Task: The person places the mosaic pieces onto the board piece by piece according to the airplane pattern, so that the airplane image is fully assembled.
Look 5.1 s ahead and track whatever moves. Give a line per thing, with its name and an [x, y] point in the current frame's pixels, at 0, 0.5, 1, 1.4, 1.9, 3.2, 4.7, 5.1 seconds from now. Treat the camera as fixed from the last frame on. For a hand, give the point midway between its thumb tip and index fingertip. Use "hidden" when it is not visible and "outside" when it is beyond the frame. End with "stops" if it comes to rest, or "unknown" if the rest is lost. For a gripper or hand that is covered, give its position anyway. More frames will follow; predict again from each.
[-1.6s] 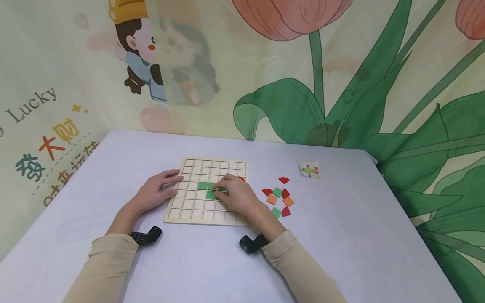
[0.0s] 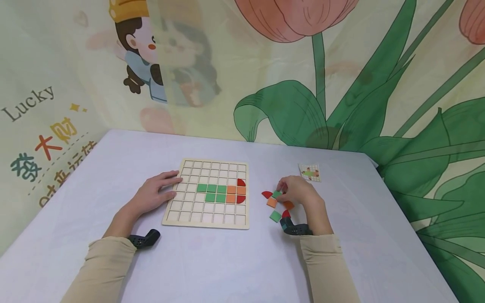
green square tile: [277, 194] [274, 190] [272, 189] [268, 186] [262, 183] [202, 194] [198, 197] [199, 198]
right hand: [277, 197] [272, 191] [270, 190] [267, 189] [261, 186] [200, 196] [197, 199] [197, 198]

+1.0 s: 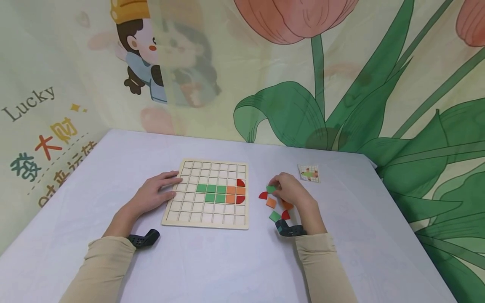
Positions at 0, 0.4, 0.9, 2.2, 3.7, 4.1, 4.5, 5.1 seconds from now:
green square tile: [271, 189] [267, 187] [262, 183] [202, 194] stops
right hand: [269, 191] [266, 190] [261, 186] [200, 196] [197, 199] [197, 199] [197, 198] [236, 190]

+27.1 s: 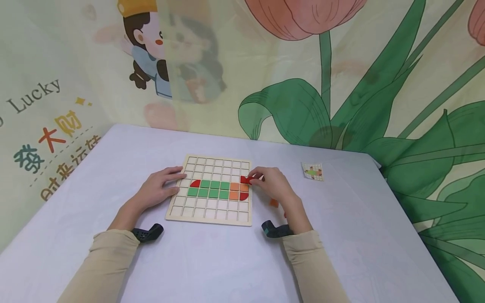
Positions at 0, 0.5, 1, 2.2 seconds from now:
red quarter-circle tile: [247, 180] [208, 180] [185, 187] [182, 191]
right hand: [248, 181] [209, 179] [185, 185] [183, 190]

